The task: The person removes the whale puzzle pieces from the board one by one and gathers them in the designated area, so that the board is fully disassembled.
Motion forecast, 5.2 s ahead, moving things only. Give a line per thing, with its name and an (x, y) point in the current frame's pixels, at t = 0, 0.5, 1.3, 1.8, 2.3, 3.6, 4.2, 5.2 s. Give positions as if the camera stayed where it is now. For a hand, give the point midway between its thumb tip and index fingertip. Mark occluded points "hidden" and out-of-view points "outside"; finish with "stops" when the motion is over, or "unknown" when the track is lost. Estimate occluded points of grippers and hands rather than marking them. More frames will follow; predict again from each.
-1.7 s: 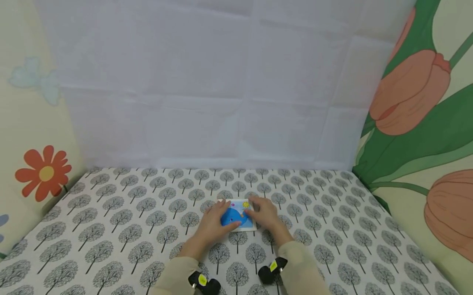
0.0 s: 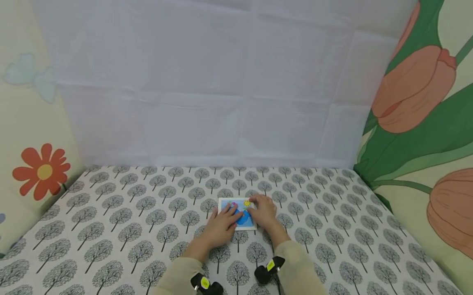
puzzle piece with yellow sun: (248, 204) (247, 204) (247, 203) (247, 203) (247, 203) (259, 197) (274, 196) (298, 191)
right hand: (233, 202) (233, 201) (235, 199) (235, 198) (235, 198) (247, 192) (260, 191) (284, 186)

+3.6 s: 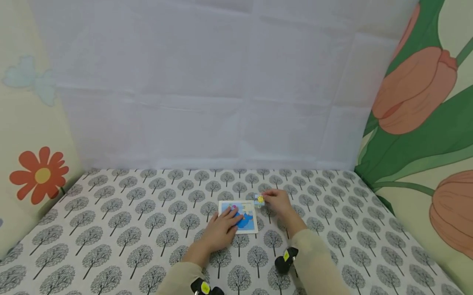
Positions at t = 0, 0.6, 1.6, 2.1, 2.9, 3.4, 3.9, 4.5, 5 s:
puzzle piece with yellow sun: (260, 200) (275, 198) (299, 194) (305, 195) (308, 199) stops
right hand: (247, 195) (261, 193) (285, 188) (289, 188) (293, 192) (294, 193) (294, 193) (293, 191) (278, 191)

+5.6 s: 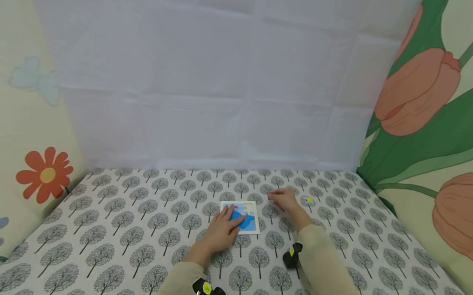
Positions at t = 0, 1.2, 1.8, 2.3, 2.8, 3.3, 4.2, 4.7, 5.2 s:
puzzle piece with pink spot: (239, 207) (239, 207) (239, 207) (239, 207) (239, 207) (239, 206) (240, 204) (248, 200) (262, 199)
right hand: (253, 193) (232, 204) (230, 206) (230, 205) (231, 205) (230, 204) (231, 201) (239, 197) (253, 196)

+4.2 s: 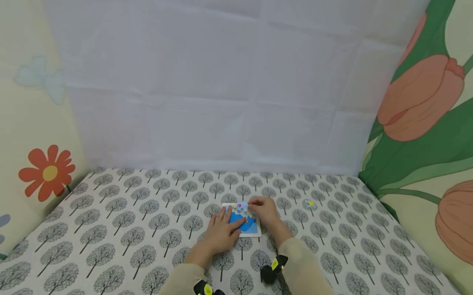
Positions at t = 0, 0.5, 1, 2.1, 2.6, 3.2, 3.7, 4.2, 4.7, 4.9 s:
puzzle piece with pink spot: (242, 206) (249, 203) (263, 202) (290, 198) (294, 199) (295, 201) stops
right hand: (233, 203) (240, 199) (254, 198) (279, 194) (285, 196) stops

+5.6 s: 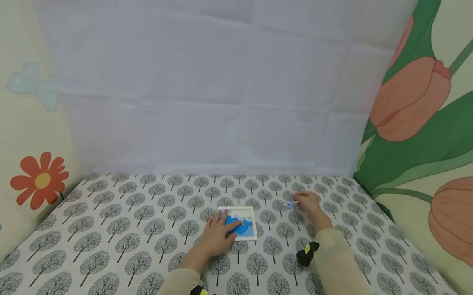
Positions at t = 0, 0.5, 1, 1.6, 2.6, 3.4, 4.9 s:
left hand: (223, 225) (222, 225) (213, 226) (209, 229) (209, 228) unknown
right hand: (277, 193) (256, 194) (236, 198) (220, 204) (217, 208) stops

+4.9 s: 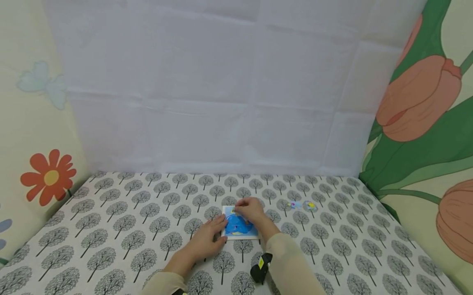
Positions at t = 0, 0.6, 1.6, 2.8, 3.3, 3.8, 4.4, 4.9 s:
light blue corner puzzle piece: (229, 211) (230, 211) (234, 206) (279, 197) (281, 202) stops
right hand: (220, 206) (219, 206) (222, 201) (266, 192) (269, 198) stops

